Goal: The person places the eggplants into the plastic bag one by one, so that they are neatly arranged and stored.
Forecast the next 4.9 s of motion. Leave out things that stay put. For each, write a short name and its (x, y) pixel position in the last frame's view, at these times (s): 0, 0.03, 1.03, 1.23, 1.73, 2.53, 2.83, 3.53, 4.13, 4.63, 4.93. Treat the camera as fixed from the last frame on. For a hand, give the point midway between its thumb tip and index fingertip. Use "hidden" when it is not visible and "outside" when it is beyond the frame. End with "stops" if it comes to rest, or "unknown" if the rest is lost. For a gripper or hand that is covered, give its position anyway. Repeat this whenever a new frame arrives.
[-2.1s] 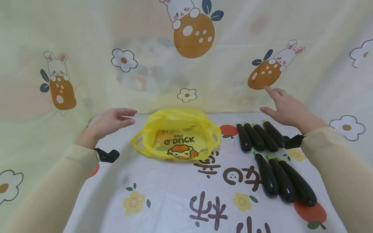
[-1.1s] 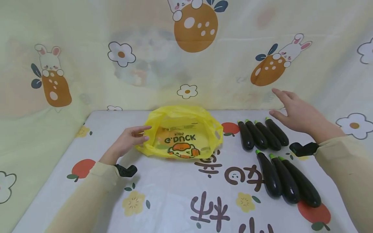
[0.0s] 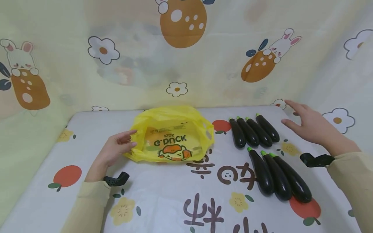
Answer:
dark purple eggplant with green stem: (268, 129) (268, 129) (268, 129) (268, 129) (267, 128) (253, 121) (208, 138) (173, 137) (166, 136) (161, 138) (160, 138)
left hand: (144, 137) (144, 137) (146, 142) (147, 142) (147, 142) (149, 139) (149, 138) (151, 138) stops
right hand: (285, 112) (286, 113) (280, 122) (273, 123) (270, 124) (258, 118) (214, 134) (177, 133) (169, 132) (165, 132) (163, 134)

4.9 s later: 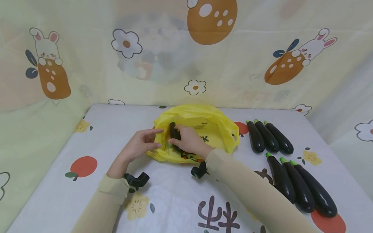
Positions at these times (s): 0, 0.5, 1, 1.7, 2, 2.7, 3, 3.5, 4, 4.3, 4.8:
dark purple eggplant with green stem: (280, 138) (280, 138) (280, 138) (280, 138) (280, 138) (280, 138) (279, 138) (280, 138) (285, 135) (287, 129) (272, 125)
right hand: (179, 133) (180, 133) (197, 138) (276, 132) (294, 129) (284, 137) (282, 137) (282, 138) (288, 133) (292, 128) (280, 125)

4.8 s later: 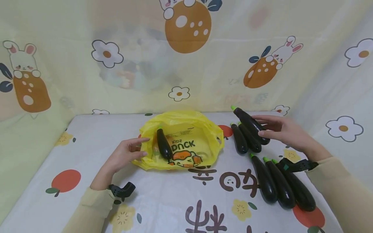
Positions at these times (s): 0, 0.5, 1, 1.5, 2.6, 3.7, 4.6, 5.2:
dark purple eggplant with green stem: (251, 126) (223, 135) (199, 145) (185, 142) (171, 142) stops
right hand: (258, 125) (229, 134) (208, 144) (190, 142) (175, 140) (185, 140) (247, 126) (262, 125)

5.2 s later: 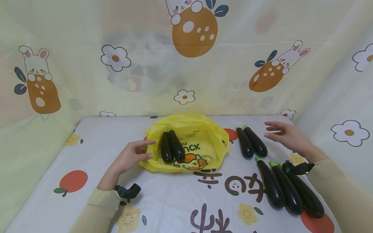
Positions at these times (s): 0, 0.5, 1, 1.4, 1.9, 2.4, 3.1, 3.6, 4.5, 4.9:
dark purple eggplant with green stem: (256, 142) (256, 142) (256, 141) (258, 138) (259, 129) (241, 128) (212, 147) (195, 145) (186, 144) (187, 143)
right hand: (268, 129) (261, 136) (257, 139) (260, 136) (262, 126) (247, 126) (218, 145) (200, 143) (191, 140) (191, 139)

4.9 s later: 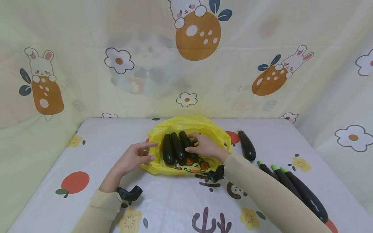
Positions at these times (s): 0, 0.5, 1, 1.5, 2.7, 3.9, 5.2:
dark purple eggplant with green stem: (247, 146) (247, 146) (247, 146) (247, 146) (248, 149) (238, 139) (203, 151)
right hand: (193, 142) (198, 138) (224, 134) (255, 129) (247, 142) (240, 133) (205, 147)

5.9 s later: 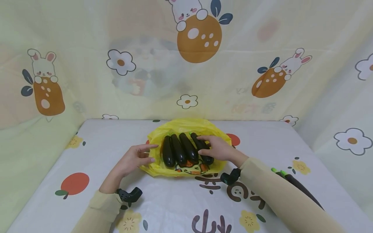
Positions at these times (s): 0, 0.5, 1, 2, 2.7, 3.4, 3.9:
right hand: (203, 144) (202, 143) (201, 143) (214, 147) (287, 152) (313, 185) (309, 189)

